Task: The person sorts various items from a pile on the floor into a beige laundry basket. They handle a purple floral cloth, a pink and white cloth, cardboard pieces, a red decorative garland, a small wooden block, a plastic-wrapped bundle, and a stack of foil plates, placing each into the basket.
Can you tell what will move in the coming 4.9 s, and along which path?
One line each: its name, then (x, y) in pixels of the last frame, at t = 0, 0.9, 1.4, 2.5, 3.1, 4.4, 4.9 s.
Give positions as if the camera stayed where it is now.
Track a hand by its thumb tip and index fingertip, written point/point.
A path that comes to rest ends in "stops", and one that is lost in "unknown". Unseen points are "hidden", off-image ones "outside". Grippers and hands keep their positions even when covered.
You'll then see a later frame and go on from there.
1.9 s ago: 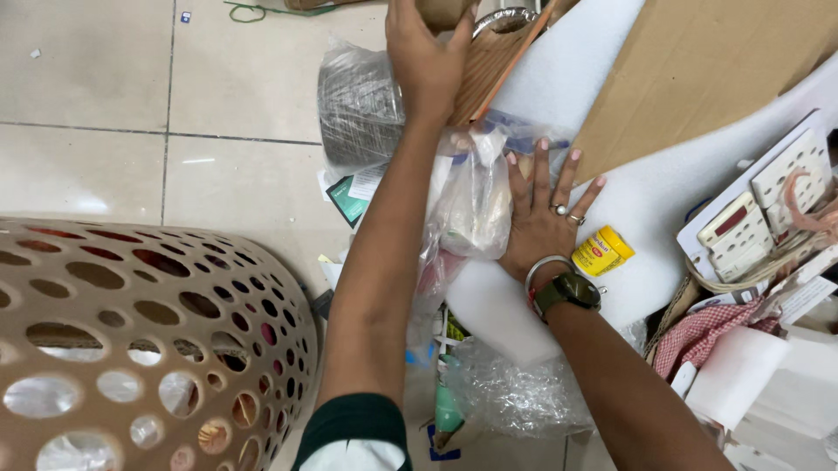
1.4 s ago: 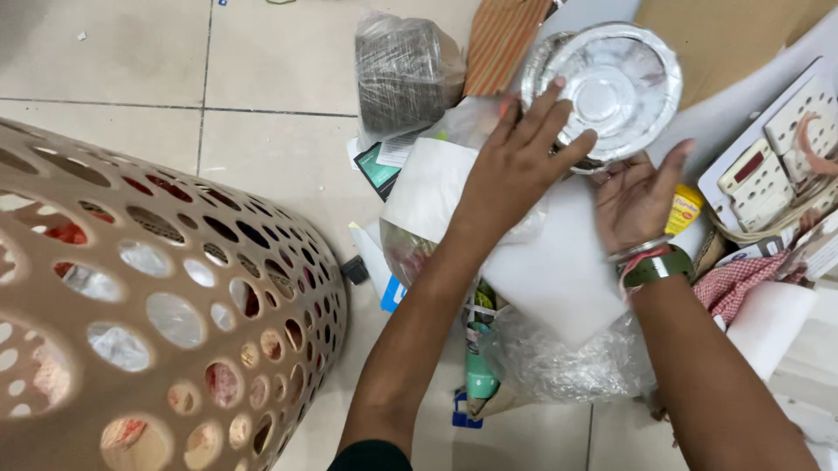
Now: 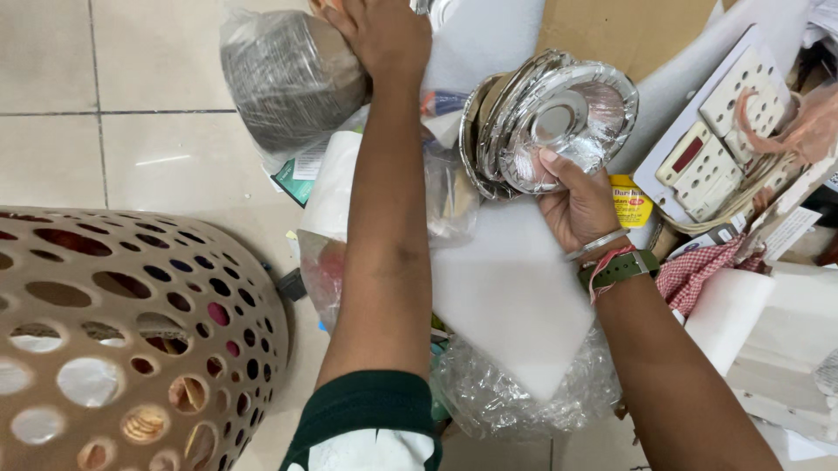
stack of foil plates: (553, 126) (833, 85) hidden hidden hidden hidden hidden
left hand: (416, 10)/outside (541, 75)/outside unknown
right hand: (549, 153)/(549, 123) (824, 179)/outside unknown

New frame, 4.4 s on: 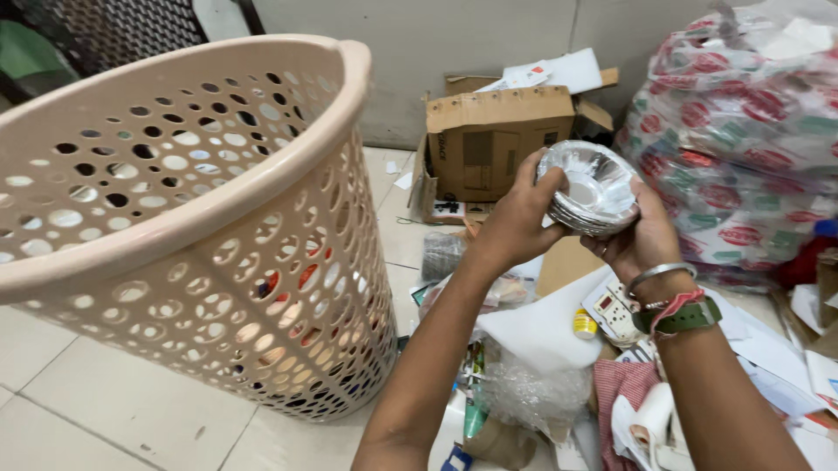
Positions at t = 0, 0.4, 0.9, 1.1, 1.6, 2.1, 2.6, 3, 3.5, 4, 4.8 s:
stack of foil plates: (589, 187) outside (228, 161) stops
plastic-wrapped bundle of plates: (443, 255) (443, 255) (443, 255) (443, 255) (443, 255) (443, 255) (442, 242) (442, 245) (433, 253) (394, 256) (420, 255)
left hand: (571, 228)/(562, 180) (454, 81)/outside (258, 103)/(182, 32) unknown
right hand: (640, 175)/(602, 175) (478, 145)/(467, 118) (270, 133)/(279, 134) (324, 167)/(313, 119) (509, 344)/(518, 303) (483, 315)/(497, 286) (476, 327)/(485, 297) (476, 329)/(485, 297) (479, 330)/(483, 300) (496, 337)/(501, 315) (491, 334)/(503, 315)

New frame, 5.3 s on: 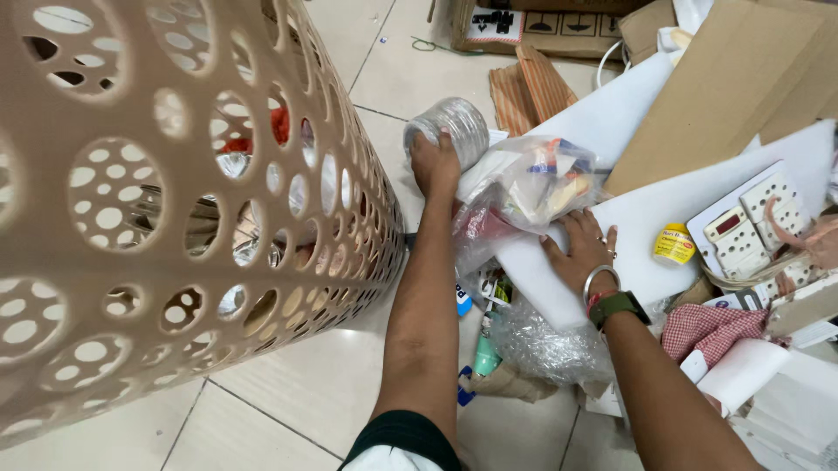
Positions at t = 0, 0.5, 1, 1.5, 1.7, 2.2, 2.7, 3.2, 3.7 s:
plastic-wrapped bundle of plates: (448, 133) (615, 46) outside hidden hidden hidden outside hidden hidden
left hand: (443, 126)/(418, 131) (572, 18)/(544, 8) unknown
right hand: (548, 241)/(556, 223) (743, 117)/(691, 103) outside unknown

